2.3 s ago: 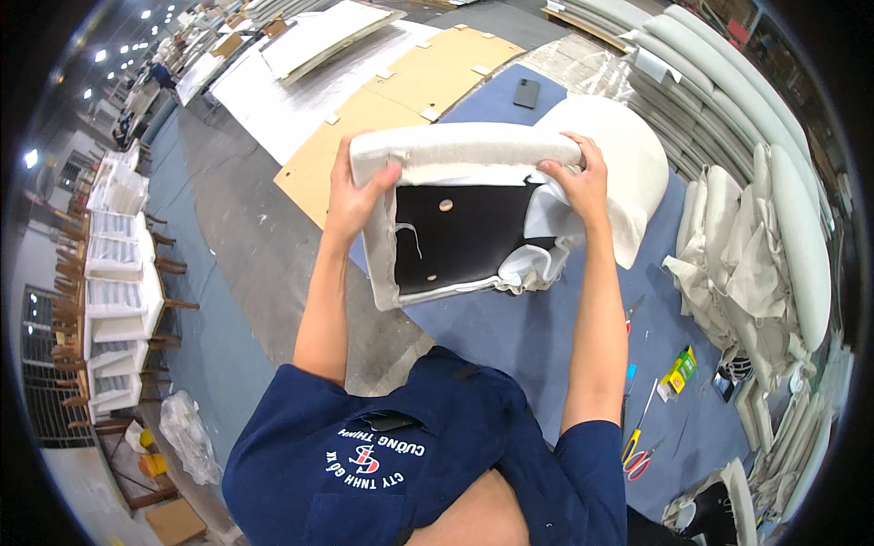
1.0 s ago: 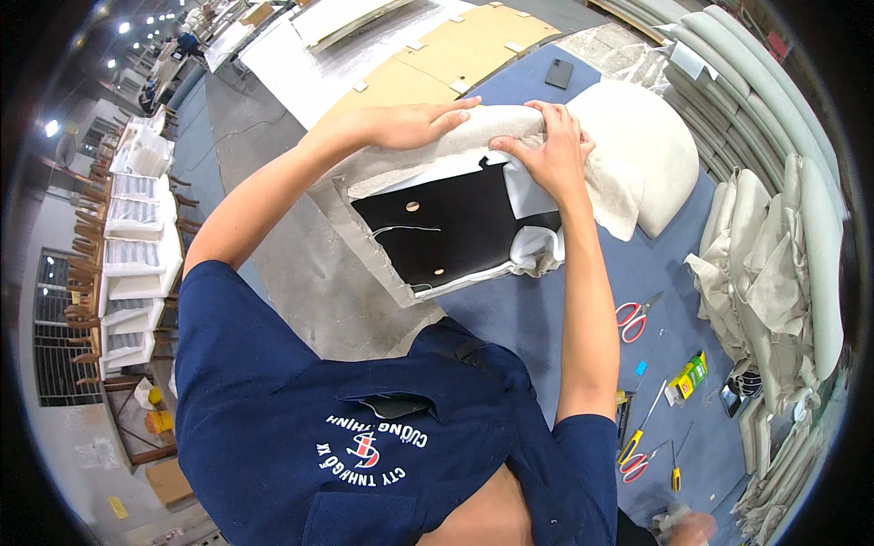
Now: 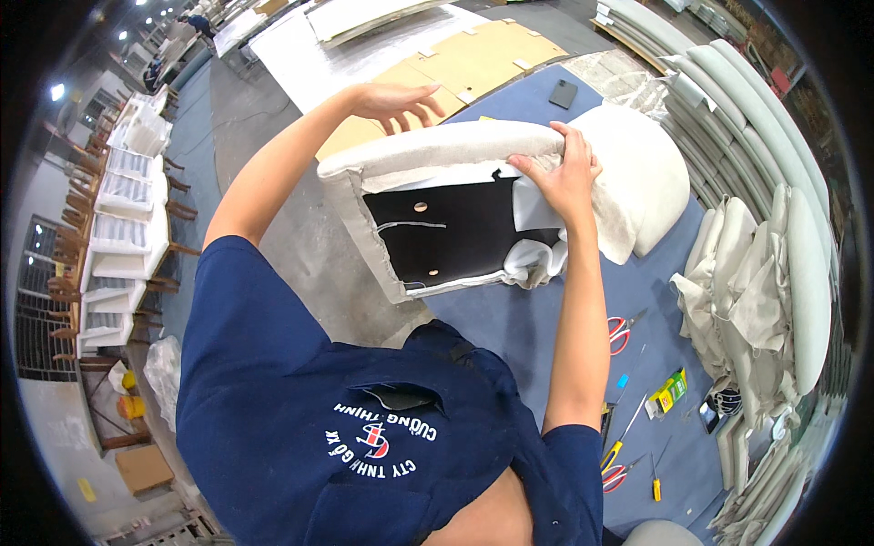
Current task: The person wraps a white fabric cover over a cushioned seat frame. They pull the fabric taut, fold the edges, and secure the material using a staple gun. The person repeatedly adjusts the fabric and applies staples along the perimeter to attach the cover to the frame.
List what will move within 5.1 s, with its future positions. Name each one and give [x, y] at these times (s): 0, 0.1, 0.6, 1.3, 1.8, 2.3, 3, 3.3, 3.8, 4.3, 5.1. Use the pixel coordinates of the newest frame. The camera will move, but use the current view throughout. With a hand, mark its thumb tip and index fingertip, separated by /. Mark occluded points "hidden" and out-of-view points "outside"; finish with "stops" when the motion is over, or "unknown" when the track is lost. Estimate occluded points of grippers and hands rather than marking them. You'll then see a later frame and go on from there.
white fabric-covered seat cushion: [464, 205] [463, 201] [490, 270] [470, 281] [458, 256] [485, 214] [503, 205] [489, 208] [463, 199] [473, 200] [473, 203]
yellow pneumatic staple gun: [606, 416] [606, 416] [606, 416] [606, 416] [595, 423] [591, 418] [544, 271] [522, 243] [483, 226] [484, 221] [519, 212]
left hand: [444, 86]/[443, 116] [426, 87]/[425, 116] [385, 305]/[414, 216] [350, 296]/[349, 235] [339, 252]/[348, 202] [394, 160]/[389, 143] [482, 113]/[484, 133] [480, 107]/[481, 141] [475, 114]/[471, 137] [497, 124]/[506, 113] [490, 161]/[532, 127]
right hand: [505, 160]/[548, 125] [506, 157]/[548, 124] [565, 294]/[625, 270] [558, 339]/[636, 309] [574, 426]/[590, 427] [581, 425]/[600, 425] [528, 270]/[555, 239] [505, 243]/[528, 207] [470, 236]/[486, 188] [473, 229]/[486, 184] [489, 213]/[514, 184]

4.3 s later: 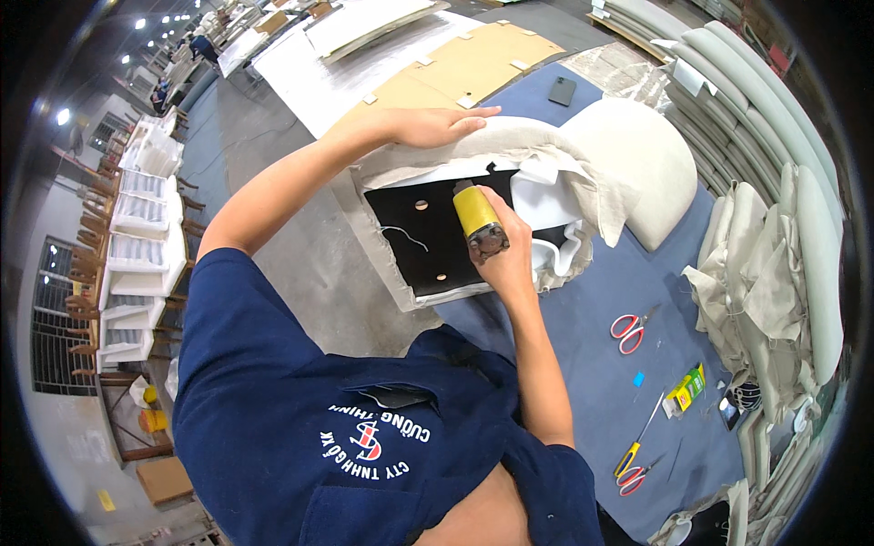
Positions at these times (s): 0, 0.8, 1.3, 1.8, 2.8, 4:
white fabric-covered seat cushion: [471, 202] [470, 205] [465, 207] [461, 207] [457, 214] [451, 216]
yellow pneumatic staple gun: [479, 222] [512, 211] [500, 207] [486, 208] [484, 212] [457, 244]
left hand: [488, 125]/[499, 113] [484, 162]/[523, 125] [470, 167]/[523, 128] [470, 176]/[521, 126] [454, 165]/[480, 137] [433, 139]/[456, 143]
right hand: [472, 231]/[481, 185] [485, 214]/[508, 183] [478, 214]/[501, 175] [470, 218]/[491, 175] [465, 218]/[486, 178] [446, 254]/[456, 205]

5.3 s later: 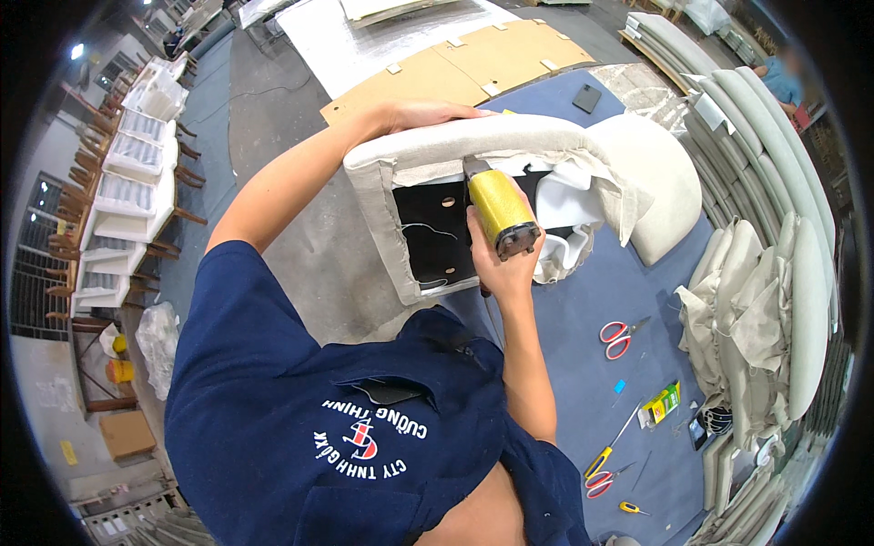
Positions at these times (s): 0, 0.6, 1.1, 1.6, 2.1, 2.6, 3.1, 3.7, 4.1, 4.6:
white fabric-covered seat cushion: [478, 194] [479, 195] [466, 196] [455, 194] [473, 196] [474, 192] [474, 193] [475, 193] [478, 193] [462, 192]
yellow pneumatic staple gun: [501, 213] [530, 255] [567, 384] [572, 386] [578, 364] [524, 196] [528, 190] [539, 186] [547, 174] [512, 180]
left hand: [492, 115]/[500, 121] [488, 110]/[498, 116] [448, 105]/[456, 118] [420, 108]/[425, 119] [479, 110]/[482, 122] [503, 109]/[500, 124] [502, 117]/[504, 103] [503, 146]/[524, 107] [504, 150]/[526, 105] [467, 105]/[471, 124]
right hand: [472, 210]/[497, 172] [507, 258]/[525, 232] [560, 385]/[582, 368] [562, 386]/[581, 372] [564, 370]/[583, 351] [502, 212]/[521, 173] [505, 205]/[522, 169] [510, 193]/[530, 169] [519, 181]/[536, 157] [487, 195]/[502, 162]

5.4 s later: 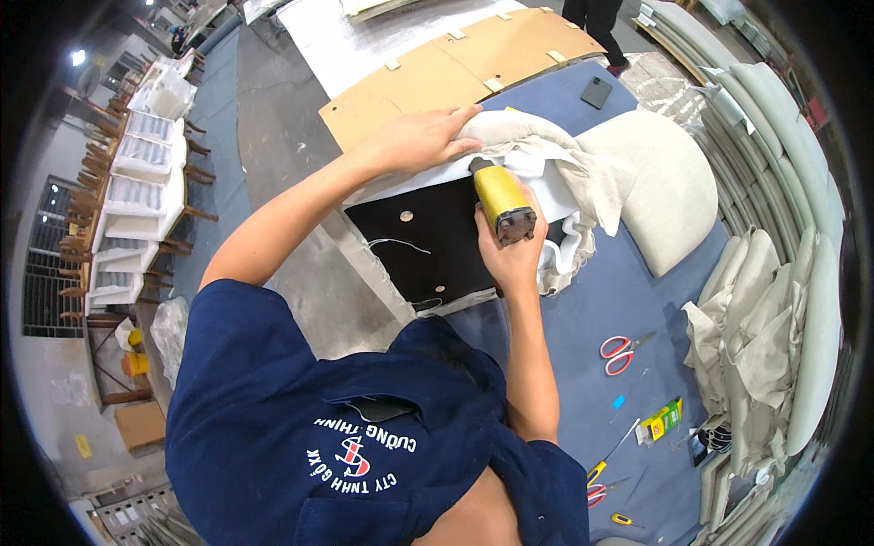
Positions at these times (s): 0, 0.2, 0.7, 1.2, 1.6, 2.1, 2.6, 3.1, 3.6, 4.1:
white fabric-covered seat cushion: [457, 205] [457, 206] [457, 205] [458, 205] [463, 207] [470, 211] [516, 355] [559, 400] [543, 371] [587, 378]
yellow pneumatic staple gun: [503, 203] [511, 206] [516, 192] [503, 197] [495, 208] [571, 363] [589, 443] hidden hidden hidden
left hand: [481, 143]/[476, 108] [483, 148]/[487, 104] [481, 156]/[500, 109] [460, 164]/[505, 111] [453, 180]/[509, 112] [467, 166]/[482, 124] [519, 333]/[558, 319] [460, 280]/[475, 299] [515, 267]/[535, 289] [534, 273]/[561, 297]
right hand: [480, 210]/[500, 175] [484, 210]/[506, 178] [488, 197]/[507, 168] [476, 196]/[484, 188] [476, 217]/[490, 181] [564, 375]/[591, 346] [551, 393]/[575, 355] [655, 449]/[664, 423] [570, 469]/[603, 457] [611, 529]/[630, 487]

